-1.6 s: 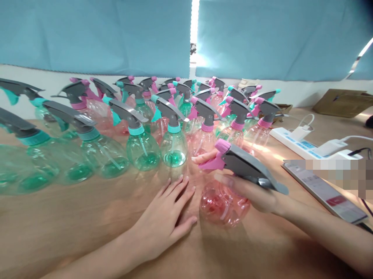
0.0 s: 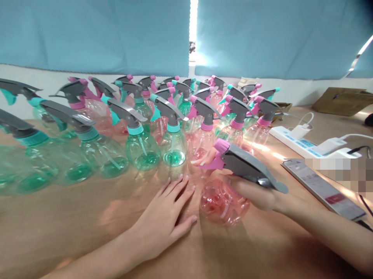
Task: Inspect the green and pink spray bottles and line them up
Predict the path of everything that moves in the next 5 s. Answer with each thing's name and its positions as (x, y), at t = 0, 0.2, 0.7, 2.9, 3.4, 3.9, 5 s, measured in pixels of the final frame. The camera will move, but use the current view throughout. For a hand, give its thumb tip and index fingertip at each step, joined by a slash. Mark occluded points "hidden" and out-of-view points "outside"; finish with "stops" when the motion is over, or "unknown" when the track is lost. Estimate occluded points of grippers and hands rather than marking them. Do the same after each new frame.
pink spray bottle: (230, 187) (230, 186) (233, 187) (234, 187) (237, 190) hidden (250, 190)
left hand: (195, 218)/(195, 188) (195, 217)/(195, 188) (195, 217)/(195, 188) (194, 217)/(194, 189) (194, 217)/(195, 188) (194, 216)/(195, 187) (202, 211)/(202, 188)
right hand: (218, 180)/(214, 180) (226, 182)/(236, 183) (230, 181)/(247, 183) (215, 183)/(212, 179) (218, 175)/(225, 181) unknown

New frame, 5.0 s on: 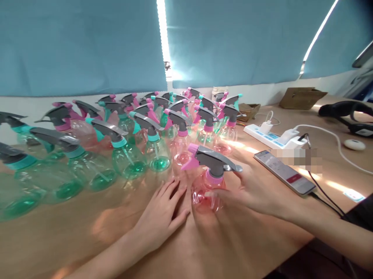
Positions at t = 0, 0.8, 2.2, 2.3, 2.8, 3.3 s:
pink spray bottle: (210, 181) (253, 125) (247, 131) stops
left hand: (188, 209)/(187, 188) (229, 189)/(229, 174) (146, 231)/(155, 213) (128, 244)/(138, 225) outside outside
right hand: (210, 195)/(204, 172) (253, 118)/(253, 119) (179, 216)/(180, 183) (162, 223)/(165, 189) outside/(48, 242) outside

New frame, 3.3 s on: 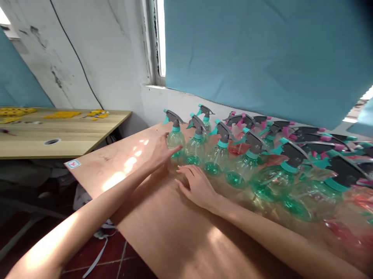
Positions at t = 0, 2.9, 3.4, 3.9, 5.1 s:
green spray bottle: (175, 138) hidden hidden outside outside
left hand: (182, 145)/(170, 132) outside/(336, 250) outside/(332, 249) outside/(337, 250) outside/(332, 249)

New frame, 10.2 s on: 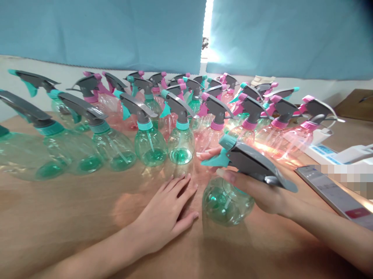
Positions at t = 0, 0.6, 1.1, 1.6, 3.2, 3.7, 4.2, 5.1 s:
green spray bottle: (233, 187) (232, 186) hidden hidden (234, 187) (234, 187) (236, 187) (129, 239)
left hand: (195, 213)/(198, 187) (196, 213)/(199, 188) (196, 213)/(199, 187) (196, 213)/(199, 188) (195, 213)/(198, 188) (195, 213)/(197, 186) (195, 212)/(199, 186) (169, 246)/(148, 192)
right hand: (220, 173)/(207, 147) (218, 175)/(207, 158) unknown

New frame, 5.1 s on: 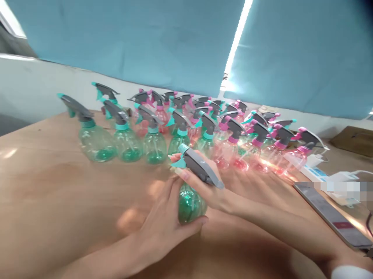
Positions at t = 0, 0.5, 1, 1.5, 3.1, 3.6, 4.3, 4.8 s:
green spray bottle: (193, 190) (75, 198) (50, 151) (62, 144) (77, 141) stops
green spray bottle: (93, 136) (93, 136) (95, 144) (100, 142) (235, 196) (232, 189) (237, 191) (237, 190)
right hand: (176, 174)/(175, 164) (34, 220)/(58, 172) (64, 116)/(66, 102) (74, 118)/(74, 107) (237, 186)/(226, 170) (235, 171)/(221, 158) (240, 169)/(238, 179) (237, 171)/(225, 159)

